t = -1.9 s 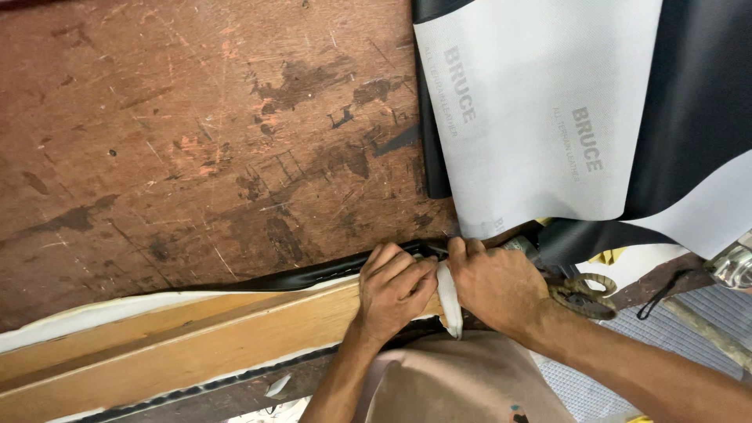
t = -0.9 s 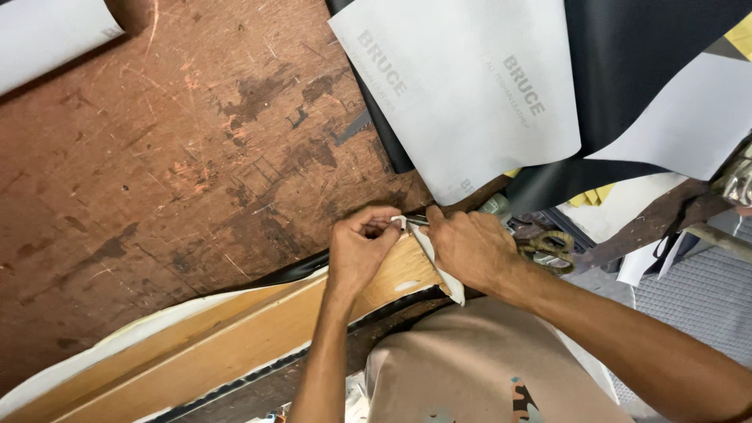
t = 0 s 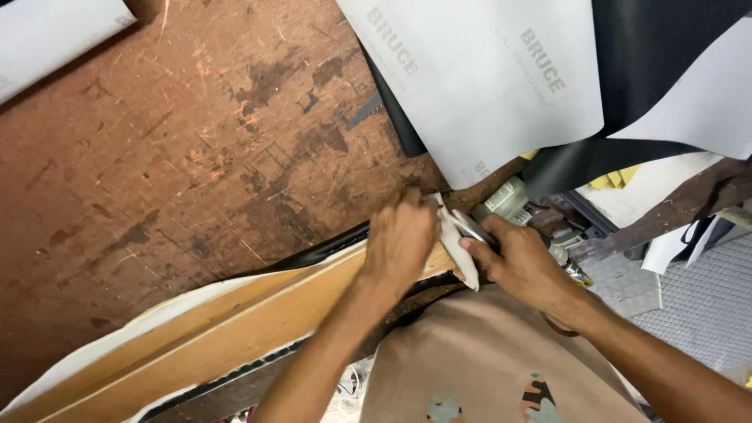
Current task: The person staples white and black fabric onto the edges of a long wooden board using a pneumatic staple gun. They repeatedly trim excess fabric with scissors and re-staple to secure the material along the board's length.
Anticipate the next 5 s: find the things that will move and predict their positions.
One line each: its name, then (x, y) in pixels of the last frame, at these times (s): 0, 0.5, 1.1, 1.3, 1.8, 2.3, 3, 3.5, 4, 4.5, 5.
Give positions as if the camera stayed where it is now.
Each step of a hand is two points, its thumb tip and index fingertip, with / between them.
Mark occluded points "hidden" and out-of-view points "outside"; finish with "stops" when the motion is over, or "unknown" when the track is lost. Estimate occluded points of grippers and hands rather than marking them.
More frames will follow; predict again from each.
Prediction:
large scissors with tan wrapped handles: (484, 240) (482, 240) (537, 286) (531, 272) (501, 275) (503, 276) (512, 278) (562, 178) (299, 55) (263, 55) (263, 55)
grey and black pneumatic staple gun: (515, 208) (515, 208) (515, 208) (515, 208) (515, 208) (515, 208) (515, 208) (515, 208) (515, 208) (519, 194) (494, 215)
black and white fabric board cover: (456, 244) (447, 242) (439, 227) (441, 226) (436, 222) (439, 221) (443, 220) (458, 217) (458, 221) (453, 216) (448, 227)
left hand: (422, 214)/(425, 200) (416, 235)/(422, 219) (427, 225)/(417, 229) (422, 213)/(424, 223) (414, 191)/(420, 201) (414, 200)/(418, 210) (414, 200)/(412, 212) (427, 192)/(421, 212) (431, 196)/(419, 210) (422, 194)/(412, 205) (421, 194)/(410, 208)
right hand: (464, 240)/(480, 245) (464, 242)/(476, 237) (463, 297)/(457, 265) (467, 293)/(443, 260) (445, 282)/(440, 266) (448, 278)/(436, 245) (455, 275)/(438, 240) (438, 221)/(432, 170) (273, 127)/(191, 108) (502, 229)/(549, 184) (486, 261)/(486, 254)

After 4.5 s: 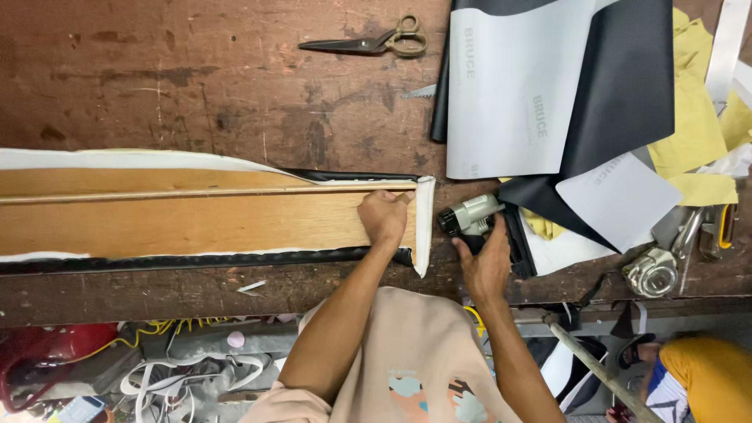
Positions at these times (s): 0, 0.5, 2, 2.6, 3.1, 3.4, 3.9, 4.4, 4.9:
grey and black pneumatic staple gun: (475, 223) (455, 226) (442, 210) (493, 215) (489, 216) (486, 219) (481, 202) stops
black and white fabric board cover: (424, 223) (418, 230) (423, 227) (427, 217) (428, 226) (426, 227) (420, 205) (423, 196) (426, 193)
left hand: (412, 194)/(399, 203) (411, 195)/(396, 205) (412, 201)/(401, 208) (417, 208)/(408, 208) (422, 187)/(432, 172) (412, 176)/(426, 184) (405, 177)/(414, 174) (411, 177)/(420, 171) (405, 192)/(412, 177)
right hand: (457, 241)/(499, 213) (442, 252)/(442, 250) (433, 234)/(431, 228) (469, 236)/(506, 210) (453, 229)/(505, 210) (454, 233)/(502, 214) (421, 218)/(434, 205) (426, 211)/(432, 197) (427, 208)/(441, 182)

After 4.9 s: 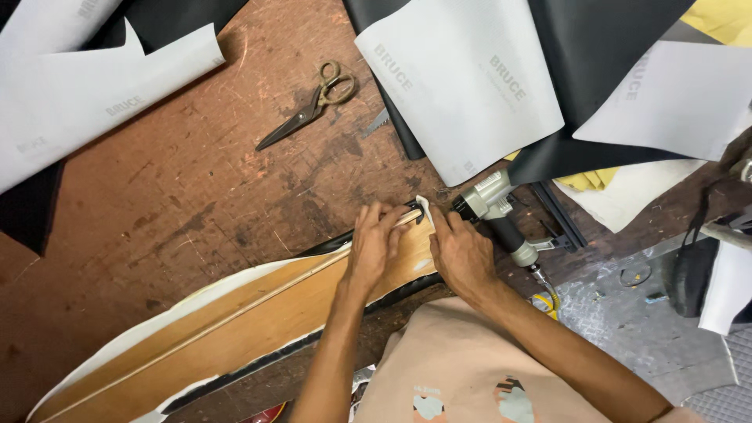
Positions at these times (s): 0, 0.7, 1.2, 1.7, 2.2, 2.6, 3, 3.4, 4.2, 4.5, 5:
large scissors with tan wrapped handles: (309, 112) (309, 112) (297, 121) (290, 126) (368, 168) (503, 229) (496, 224) (489, 227) (490, 222) (489, 215) (484, 214)
black and white fabric board cover: (427, 216) (443, 244) (440, 242) (440, 247) (440, 247) (440, 247) (438, 253) stops
left hand: (405, 226)/(406, 205) (398, 217)/(402, 211) (411, 231)/(403, 224) (414, 236)/(409, 227) (412, 235)/(406, 230) (410, 241)/(406, 237) stops
right hand: (431, 237)/(432, 203) (456, 208)/(453, 192) (343, 119)/(325, 109) (304, 150)/(276, 119) (358, 189)/(324, 150) (445, 240)/(452, 225) (436, 242)/(446, 227) (435, 243)/(445, 227) (443, 238)/(439, 223) (438, 232)/(436, 221) (436, 236)/(432, 221)

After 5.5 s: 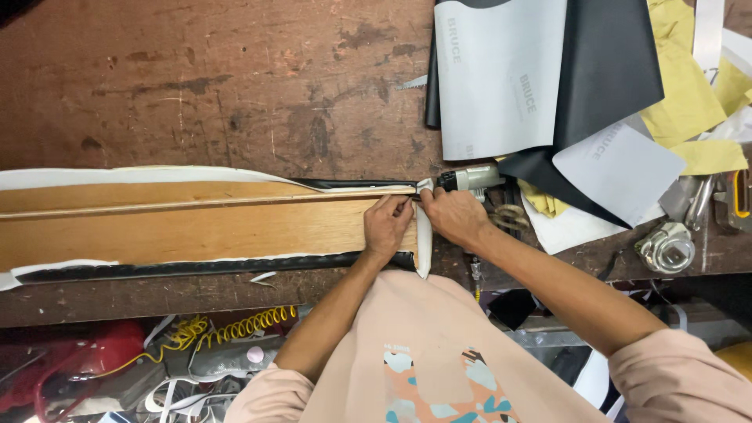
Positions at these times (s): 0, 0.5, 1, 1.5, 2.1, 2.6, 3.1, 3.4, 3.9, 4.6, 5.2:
large scissors with tan wrapped handles: (472, 208) (472, 208) (480, 233) (482, 242) (479, 252) (470, 228) (467, 216) (468, 211) (469, 205) (457, 198) (466, 200)
black and white fabric board cover: (424, 228) (427, 229) (430, 220) (430, 220) (424, 222) (429, 230) (430, 245) (432, 251) (426, 251) stops
left hand: (412, 201)/(409, 199) (411, 203)/(407, 200) (319, 292)/(320, 286) (364, 235)/(364, 230) (394, 180)/(397, 178) (398, 192)/(402, 191) (388, 211)/(403, 201) (398, 217)/(408, 208) (396, 215)/(403, 204) (394, 213)/(400, 206) (391, 214)/(397, 206)
right hand: (427, 207)/(434, 199) (420, 205)/(433, 193) (437, 213)/(447, 215) (440, 220)/(446, 220) (438, 233)/(447, 234) (442, 215)/(449, 221) (441, 210)/(453, 213) (437, 209)/(449, 211) (421, 205)/(435, 208) (406, 198)/(425, 200) (417, 200)/(431, 207)

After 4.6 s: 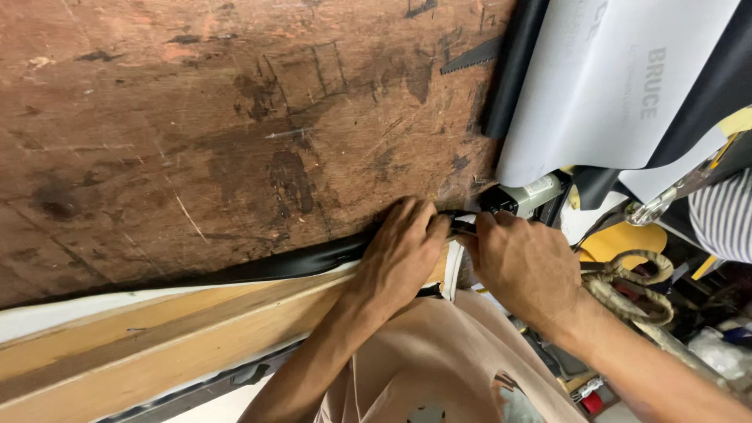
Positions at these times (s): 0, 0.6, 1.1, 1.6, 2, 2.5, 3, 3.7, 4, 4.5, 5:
large scissors with tan wrapped handles: (564, 264) (565, 250) (569, 235) (558, 210) (555, 192) (545, 181) (545, 173) (532, 178) (530, 181) (496, 179) (495, 181)
black and white fabric board cover: (452, 261) (453, 264) (456, 267) (468, 269) (475, 267) (480, 261) (506, 257) (505, 258) (500, 264) (519, 268) (520, 270)
left hand: (427, 236)/(433, 221) (425, 244)/(431, 225) (436, 235)/(440, 221) (453, 234)/(451, 222) (457, 237)/(453, 225) (457, 229)/(455, 220) (474, 233)/(475, 225) (467, 227)/(468, 220) (457, 230)/(460, 220) (453, 223)/(458, 218) (438, 218)/(443, 216)
right hand: (462, 235)/(485, 229) (472, 227)/(485, 227) (475, 228)/(480, 214) (481, 233)/(489, 222) (484, 228)/(492, 215) (486, 226)/(488, 212) (502, 227)/(505, 217) (483, 228)/(494, 220) (475, 231)/(484, 218) (455, 221)/(470, 220) (439, 232)/(467, 229)

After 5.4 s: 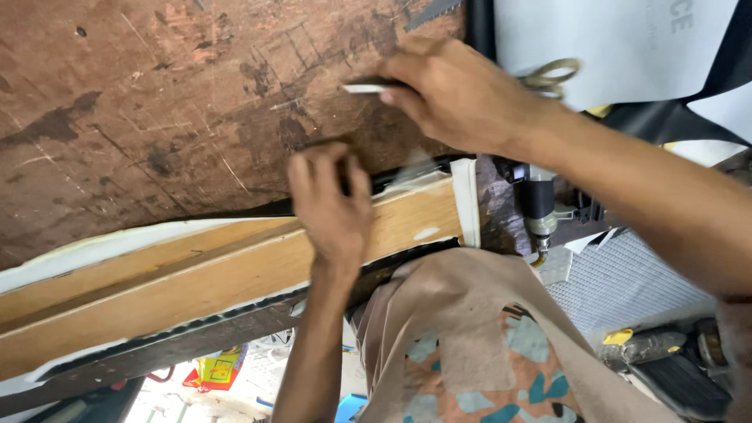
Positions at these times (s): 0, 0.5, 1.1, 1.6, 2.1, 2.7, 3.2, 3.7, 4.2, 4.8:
large scissors with tan wrapped handles: (470, 89) (393, 46) (408, 55) stops
grey and black pneumatic staple gun: (537, 190) (537, 190) (537, 190) (537, 190) (537, 190) (537, 190) (537, 190) (537, 190) (546, 148) (546, 146)
black and white fabric board cover: (465, 200) (475, 197) (491, 202) (505, 205) (490, 197) (488, 201) (474, 197) (470, 207) stops
left hand: (356, 160)/(346, 153) (446, 183)/(443, 155) (439, 159)/(451, 145) (408, 172)/(444, 146) (466, 173)/(468, 159) (448, 146)/(449, 148) (427, 149)/(430, 151) (435, 166)/(425, 173) stops
right hand: (388, 96)/(392, 82) (362, 41)/outside (494, 208)/(495, 184) (482, 217)/(503, 174) (464, 205)/(472, 176) (471, 208)/(469, 192) (468, 208)/(469, 176) (477, 208)/(484, 181) (528, 176)/(589, 140) (529, 181)/(602, 135)

